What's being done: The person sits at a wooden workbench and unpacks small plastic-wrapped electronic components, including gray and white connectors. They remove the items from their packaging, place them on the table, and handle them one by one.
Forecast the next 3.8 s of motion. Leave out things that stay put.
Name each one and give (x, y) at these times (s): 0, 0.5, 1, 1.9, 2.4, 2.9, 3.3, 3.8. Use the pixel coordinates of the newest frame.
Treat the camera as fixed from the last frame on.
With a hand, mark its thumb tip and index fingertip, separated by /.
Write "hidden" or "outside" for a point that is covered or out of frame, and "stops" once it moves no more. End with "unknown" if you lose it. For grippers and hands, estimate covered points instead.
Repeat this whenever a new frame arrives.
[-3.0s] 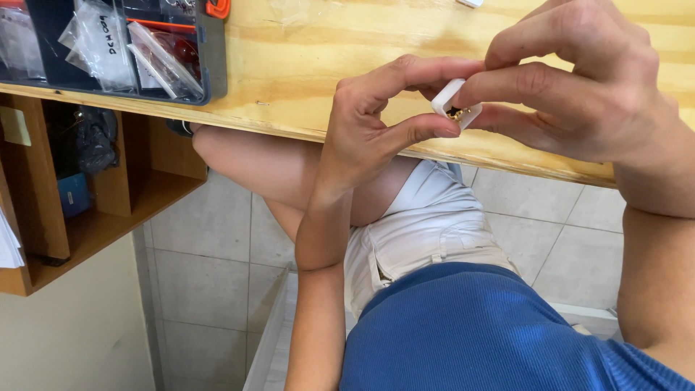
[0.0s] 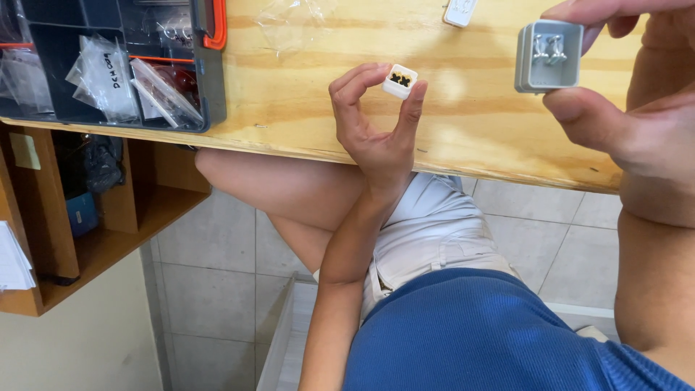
white box with gold earrings: (400, 81) (404, 79) (407, 81) (421, 87) (430, 76) (425, 74) (423, 70) (420, 67)
gray box with silver earrings: (549, 55) hidden hidden hidden hidden hidden outside outside
gray box with silver earrings: hidden hidden hidden hidden hidden outside (553, 55) (554, 52)
left hand: (419, 82)/(385, 73) (425, 80)/(385, 73) (427, 81)/(389, 78) (428, 93)/(412, 86) (441, 77)/(422, 67) (437, 75)/(415, 64) stops

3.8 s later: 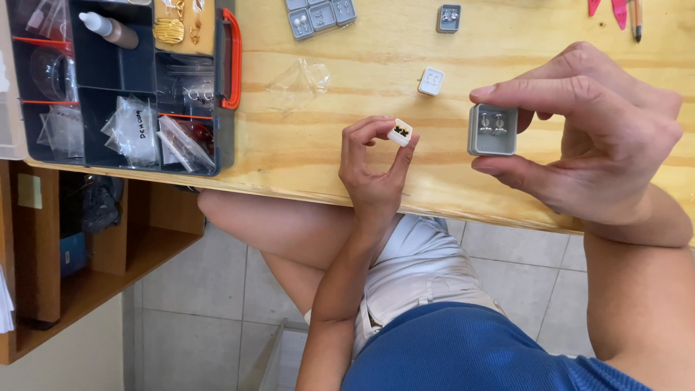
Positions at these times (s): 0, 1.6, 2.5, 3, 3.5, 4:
white box with gold earrings: (400, 133) (387, 144) (395, 141) hidden hidden hidden
white box with silver earrings: (431, 81) (431, 81) (431, 81) (431, 81) (431, 81) (407, 154)
left hand: (414, 135)/(392, 127) (404, 146)/(376, 143) (401, 143)/(385, 140) (385, 137)/(359, 130) (383, 140)/(364, 133) (413, 165)/(386, 159)
right hand: (472, 154)/(495, 91) (393, 127)/(404, 126) (394, 148)/(405, 125) unknown

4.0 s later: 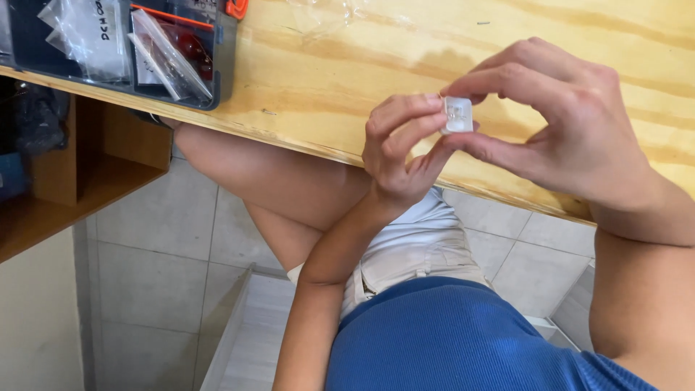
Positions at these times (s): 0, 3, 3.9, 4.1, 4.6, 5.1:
white box with silver earrings: (457, 115) hidden hidden hidden outside outside
clear plastic bag of gray boxes: hidden (448, 25) (432, 68) (423, 68) (419, 69) (440, 54)
gray box with small silver studs: hidden hidden (404, 47) (393, 50) (389, 53) (411, 47)
gray box with silver earrings: hidden hidden (440, 50) (428, 51) (425, 56) (446, 50)
left hand: (465, 130)/(438, 118) (351, 55)/(349, 21) (432, 62)/(428, 10) (421, 61)/(420, 30) (453, 86)/(416, 19) (385, 46)/(397, 19)
right hand: (441, 130)/(454, 91) (448, 65)/outside (486, 55)/(467, 29) (478, 52)/(477, 39) (467, 46)/(468, 27) (473, 44)/(476, 16)

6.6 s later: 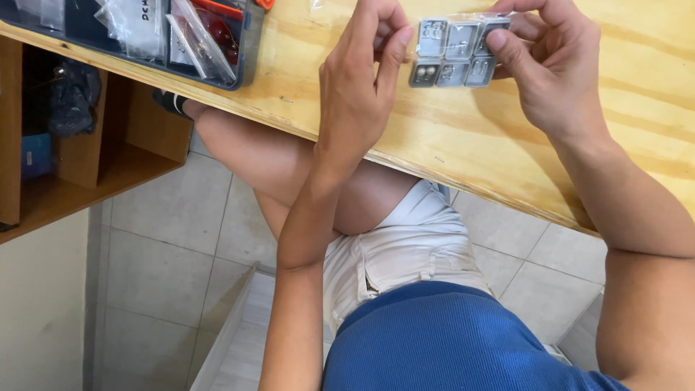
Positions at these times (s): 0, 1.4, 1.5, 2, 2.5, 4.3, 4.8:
gray box with small silver studs: (431, 38) (439, 31) (438, 32) (408, 21) (397, 18) (425, 34) hidden
gray box with pearl earrings: (426, 74) (430, 62) (428, 64) (420, 49) (410, 49) stops
gray box with silver earrings: (460, 39) (466, 34) (464, 36) (461, 28) (444, 27) stops
left hand: (403, 29)/(401, 38) (425, 25)/(422, 21) (426, 26)/(414, 19) (401, 20)/(402, 6) (393, 14)/outside (420, 54)/(399, 28) unknown
right hand: (492, 33)/(497, 17) (492, 23)/(492, 11) (490, 25)/(493, 14) (494, 19)/(494, 10) (489, 17)/outside (448, 78)/(479, 43) unknown

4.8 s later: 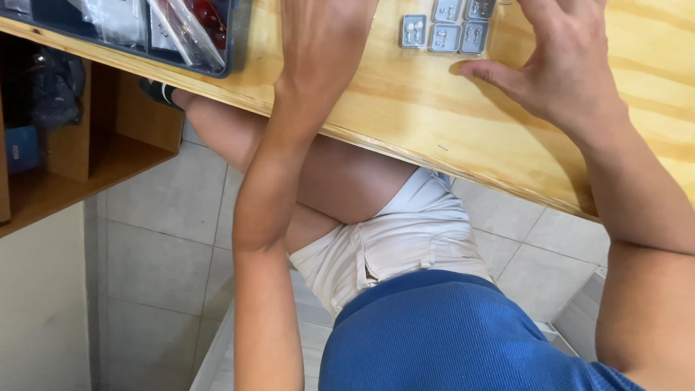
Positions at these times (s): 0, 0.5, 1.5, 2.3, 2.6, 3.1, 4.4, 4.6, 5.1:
clear plastic bag of gray boxes: (458, 24) (465, 27) (542, 29) (540, 40) (551, 44) (554, 39) (647, 6) stops
gray box with pearl earrings: (413, 30) (409, 33) outside outside stops
gray box with silver earrings: (446, 10) (452, 11) (494, 14) (496, 32) (497, 40) (497, 42) (443, 48) (447, 35) (454, 25)

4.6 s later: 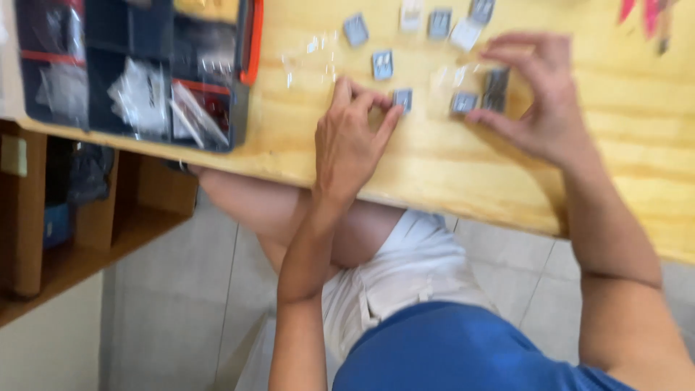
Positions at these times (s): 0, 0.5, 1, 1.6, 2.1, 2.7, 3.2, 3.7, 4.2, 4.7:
gray box with silver earrings: (402, 100) (405, 93) (408, 91) (408, 95) (407, 97) (405, 96) (417, 120) (425, 135) (428, 126) (445, 76)
left hand: (400, 111)/(388, 111) (403, 104)/(389, 107) (358, 103)/(359, 110) (361, 94)/(360, 85) (405, 111)/(390, 104) (424, 110)/(390, 80) (416, 133)/(418, 103) (422, 145)/(431, 112) (419, 134)/(429, 101) (426, 77)/(466, 47)
right hand: (464, 114)/(484, 57) (478, 83)/(492, 53) (415, 113)/(424, 72) (403, 113)/(408, 80) (411, 113)/(413, 93) (426, 85)/(437, 78) (438, 111)/(431, 118) (449, 128)/(431, 124) (438, 155)/(440, 108) (452, 99)/(476, 81)

